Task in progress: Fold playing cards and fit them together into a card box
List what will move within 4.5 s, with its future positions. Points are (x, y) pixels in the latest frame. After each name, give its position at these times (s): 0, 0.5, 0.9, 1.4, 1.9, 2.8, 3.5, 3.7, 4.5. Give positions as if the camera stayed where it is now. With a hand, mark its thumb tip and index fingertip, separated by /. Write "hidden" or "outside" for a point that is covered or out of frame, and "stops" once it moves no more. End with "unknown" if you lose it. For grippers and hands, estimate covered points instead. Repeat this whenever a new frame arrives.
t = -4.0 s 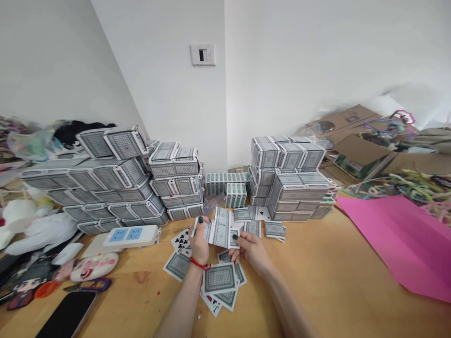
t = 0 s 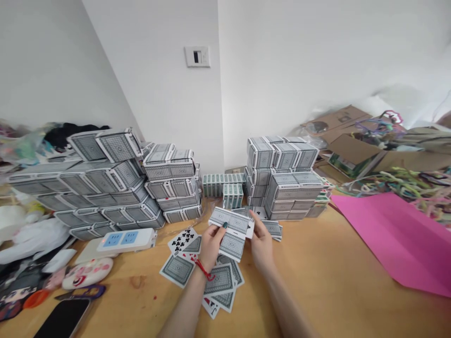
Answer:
interlocked folded card assembly: (231, 231) (226, 235) (221, 238) stops
left hand: (225, 227)/(227, 227) (214, 223)/(222, 217) (210, 220)/(218, 219) (212, 221)/(218, 220) (212, 221)/(217, 221) (213, 220)/(219, 218) (227, 230)/(228, 225) (223, 227)/(223, 223) (229, 232)/(230, 225)
right hand: (246, 229)/(246, 217) (243, 228)/(238, 229) (239, 230)/(233, 230) (240, 230)/(233, 233) (239, 231)/(233, 234) (238, 231)/(233, 236) (241, 231)/(238, 237) (242, 232)/(237, 236) (234, 236)/(238, 244)

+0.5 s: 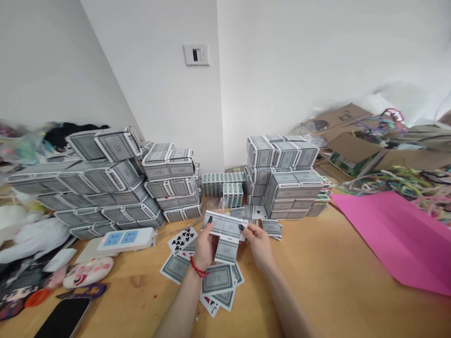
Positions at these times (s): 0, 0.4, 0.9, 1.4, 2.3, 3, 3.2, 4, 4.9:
left hand: (214, 222)/(221, 217) (210, 219)/(218, 218) (212, 220)/(218, 219) (212, 220)/(217, 221) (212, 220)/(219, 217) (227, 229)/(228, 224) (223, 227)/(223, 223) (229, 231)/(230, 224) (237, 242)/(240, 235)
right hand: (243, 227)/(238, 228) (239, 229)/(233, 229) (239, 230)/(233, 232) (239, 231)/(232, 233) (238, 230)/(233, 235) (241, 230)/(238, 236) (242, 232)/(237, 236) (234, 235)/(238, 243) (234, 233)/(241, 249)

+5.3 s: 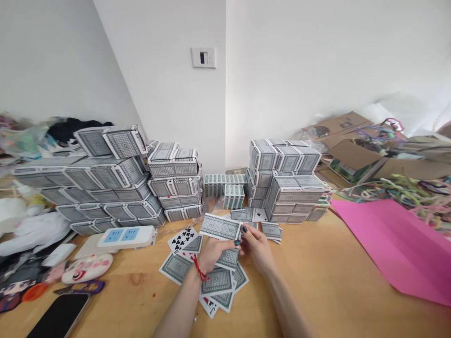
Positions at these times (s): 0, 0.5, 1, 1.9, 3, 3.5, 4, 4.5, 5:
interlocked folded card assembly: (223, 233) (226, 237) (229, 236) (216, 237) (210, 234) (210, 230) (219, 237) (221, 223) (218, 217)
gray-backed hearts playing card: (216, 281) (216, 281) (216, 281) (216, 281) (230, 245) (237, 238) (243, 227) (251, 224) (241, 227)
left hand: (237, 240)/(242, 235) (241, 245)/(246, 249) unknown
right hand: (246, 229)/(239, 228) (242, 230)/(239, 238) (245, 226)/(240, 234) (246, 226)/(239, 235) (224, 251)/(225, 251) (238, 232)/(241, 239) (245, 229)/(245, 225) (252, 225)/(253, 223) (244, 228)/(245, 227)

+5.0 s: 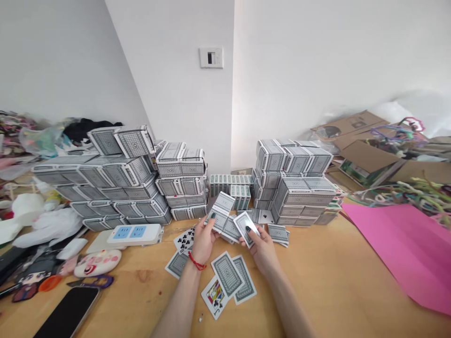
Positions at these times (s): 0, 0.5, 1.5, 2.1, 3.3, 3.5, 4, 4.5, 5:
gray-backed hearts playing card: (247, 228) (251, 229) (256, 226) (254, 230) (251, 236) (252, 236) (250, 237) (245, 238) (245, 239)
left hand: (216, 219)/(217, 214) (228, 230)/(229, 226) (222, 226)/(223, 220) (224, 226)/(224, 221) (221, 228)/(221, 227) (221, 228)/(221, 228) (222, 230)/(222, 229) (226, 232)/(226, 231) (229, 233)/(227, 235)
right hand: (250, 230)/(251, 229) (254, 230)/(254, 230) (259, 227)/(259, 228) (254, 228)/(253, 230) (252, 234)/(253, 235) (251, 234)/(253, 235) (250, 235)/(252, 236) (248, 236)/(251, 239) (248, 234)/(249, 238)

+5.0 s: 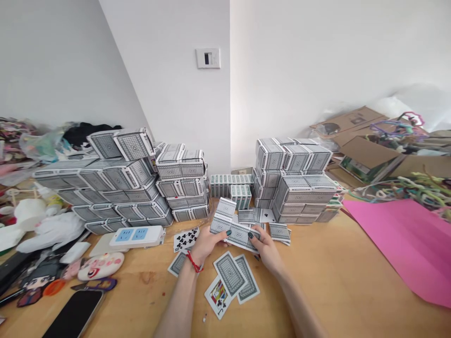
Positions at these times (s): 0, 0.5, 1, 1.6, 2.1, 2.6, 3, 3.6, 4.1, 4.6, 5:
interlocked folded card assembly: (227, 223) (227, 223) (228, 223) (225, 230) (229, 238) stops
gray-backed hearts playing card: (247, 238) (246, 239) (248, 239) (248, 230) (257, 227) (256, 231) stops
left hand: (231, 233)/(229, 234) (230, 233)/(230, 233) (217, 221)/(224, 219) (212, 218)/(230, 221) (227, 232)/(230, 225) (230, 234)/(233, 227) (232, 234)/(235, 227) (235, 234)/(236, 225) stops
right hand: (250, 234)/(250, 238) (249, 234)/(249, 238) (249, 236)/(247, 236) (254, 235)/(254, 235) (265, 226)/(261, 215) (257, 227)/(252, 225) (257, 228)/(252, 224) (254, 228)/(249, 225) (250, 230)/(250, 229) stops

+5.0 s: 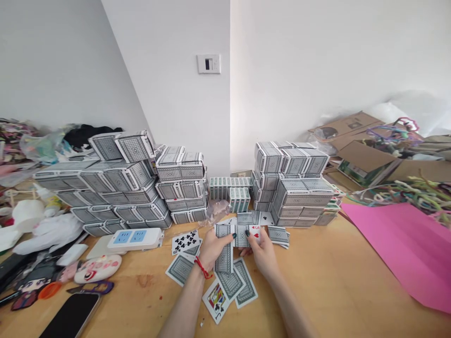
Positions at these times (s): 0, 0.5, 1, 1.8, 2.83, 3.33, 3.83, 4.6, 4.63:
interlocked folded card assembly: (228, 244) (228, 244) (228, 244) (229, 243) (229, 244) (236, 245) (236, 250) stops
gray-backed hearts playing card: (254, 234) (254, 233) (253, 233) (253, 232) (253, 232) (252, 224) (253, 228) (255, 231) (256, 231)
right hand: (249, 232)/(249, 234) (248, 233)/(249, 235) (248, 234)/(247, 234) (249, 233)/(248, 238) (249, 234)/(248, 238) (256, 229)/(253, 228) (253, 230)/(250, 221) (259, 226)/(248, 221) (261, 225)/(247, 220)

